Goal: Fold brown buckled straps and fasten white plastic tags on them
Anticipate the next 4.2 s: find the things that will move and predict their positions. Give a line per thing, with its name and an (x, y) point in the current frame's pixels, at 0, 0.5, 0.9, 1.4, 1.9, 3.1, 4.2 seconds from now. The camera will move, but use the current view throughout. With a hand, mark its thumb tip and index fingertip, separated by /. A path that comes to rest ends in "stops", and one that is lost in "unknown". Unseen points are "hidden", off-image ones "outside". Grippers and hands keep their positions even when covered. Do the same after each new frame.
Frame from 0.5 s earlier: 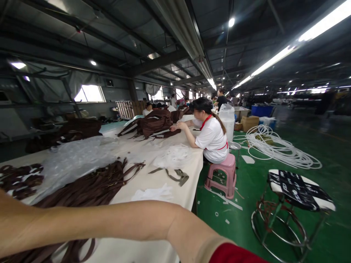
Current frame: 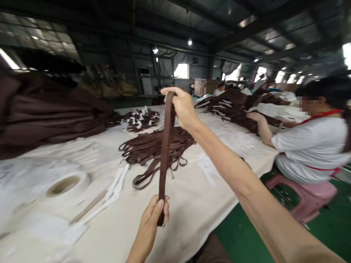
brown buckled strap: (166, 155) (161, 148) (167, 176) (171, 208) (164, 210) (144, 225) (151, 217)
left hand: (161, 201)/(165, 202) (171, 198)/(177, 203) (129, 213)/(131, 222) (132, 223)/(136, 219) (132, 223)/(140, 213) (136, 219)/(140, 221) (143, 228)/(145, 219)
right hand: (168, 99)/(159, 93) (147, 89)/(141, 99) (191, 157)/(191, 152) (201, 200)/(195, 188) (185, 208)/(179, 202) (157, 216)/(158, 216) (161, 218)/(157, 212)

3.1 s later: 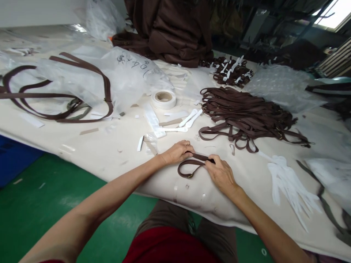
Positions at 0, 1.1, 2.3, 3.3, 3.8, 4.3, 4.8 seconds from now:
brown buckled strap: (195, 162) (203, 162) (201, 160) (185, 141) (188, 149) (194, 151) (195, 151)
white plastic tag: hidden hidden (266, 164) (266, 163) (262, 165) (252, 174) (252, 174)
white plastic tag: hidden hidden hidden hidden hidden (296, 176) (281, 171)
left hand: (194, 154)/(194, 157) (195, 165)/(198, 159) (197, 164)/(194, 160) (188, 149)/(184, 149) (189, 155)/(187, 155) (191, 159)/(190, 159) (192, 159)/(191, 160)
right hand: (207, 166)/(206, 166) (210, 172)/(209, 164) (277, 176)/(270, 175) (263, 167)/(260, 174) (271, 177)/(262, 173) unknown

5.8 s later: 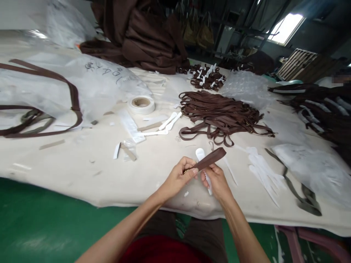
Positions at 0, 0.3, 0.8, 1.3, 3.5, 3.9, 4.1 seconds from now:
brown buckled strap: (206, 161) (201, 163) (197, 167) (197, 168) (189, 173) (191, 170) (218, 72)
white plastic tag: (203, 167) (192, 165) (193, 177) (192, 174) (191, 168) (199, 160) (230, 59)
left hand: (199, 170)/(197, 167) (193, 169)/(190, 172) (188, 172)/(190, 169) (187, 173)/(187, 169) (184, 169)/(194, 167) (173, 159)/(178, 157) (172, 158)/(176, 156)
right hand: (203, 166)/(202, 170) (193, 170)/(192, 179) (196, 180)/(194, 187) (194, 172)/(194, 178) (190, 155)/(190, 160) (194, 142)/(198, 147) (265, 43)/(263, 47)

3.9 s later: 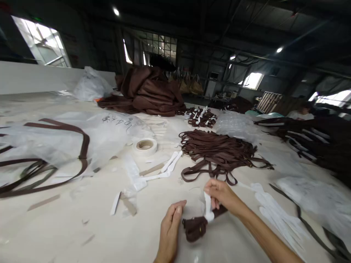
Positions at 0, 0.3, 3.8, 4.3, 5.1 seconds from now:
brown buckled strap: (202, 223) (214, 123) hidden hidden hidden
brown buckled strap: hidden hidden (254, 114) (251, 146) (229, 151)
white plastic tag: (209, 208) (222, 114) hidden hidden hidden
right hand: (202, 187)/(206, 192) (244, 107)/(243, 109) (275, 87)/(271, 100) (251, 110)/(250, 120) (240, 119)/(237, 125)

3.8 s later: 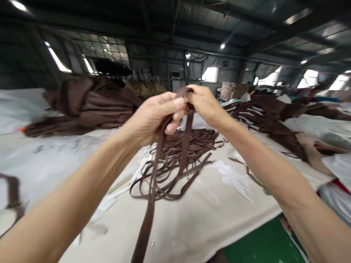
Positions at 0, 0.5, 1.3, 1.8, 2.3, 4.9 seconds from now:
brown buckled strap: (173, 113) (170, 139) (166, 146) (169, 154) (160, 151) (162, 227)
right hand: (178, 92)/(180, 101) (163, 113)/(169, 119) (167, 119)/(170, 124) (167, 110)/(171, 116) (142, 102)/(140, 110) (180, 225)/(173, 241)

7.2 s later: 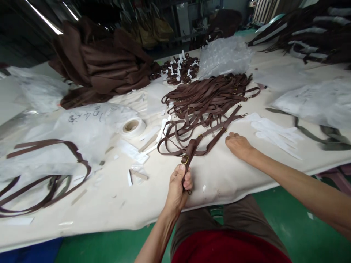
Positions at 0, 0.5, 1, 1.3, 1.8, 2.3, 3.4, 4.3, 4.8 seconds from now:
brown buckled strap: (188, 159) (193, 155) (214, 161) (217, 163) (217, 164) (215, 165) (215, 176) (163, 27) hidden
white plastic tag: (230, 139) (217, 161) (208, 166) (214, 171) (212, 172) (214, 172) (209, 169) (171, 28) hidden
left hand: (186, 164)/(188, 169) (196, 162)/(198, 164) (211, 170)/(208, 170) (212, 170)/(209, 174) (209, 174)/(210, 167) (209, 173)/(207, 170) (211, 179)/(214, 176) (199, 173)/(202, 168) (202, 173)/(205, 172)
right hand: (233, 141)/(229, 142) (218, 160)/(222, 168) (210, 166)/(213, 172) (213, 176)/(215, 182) (221, 179)/(216, 181) (216, 172)/(220, 175) (205, 155)/(206, 159) (213, 52)/(213, 58) (212, 150)/(207, 148)

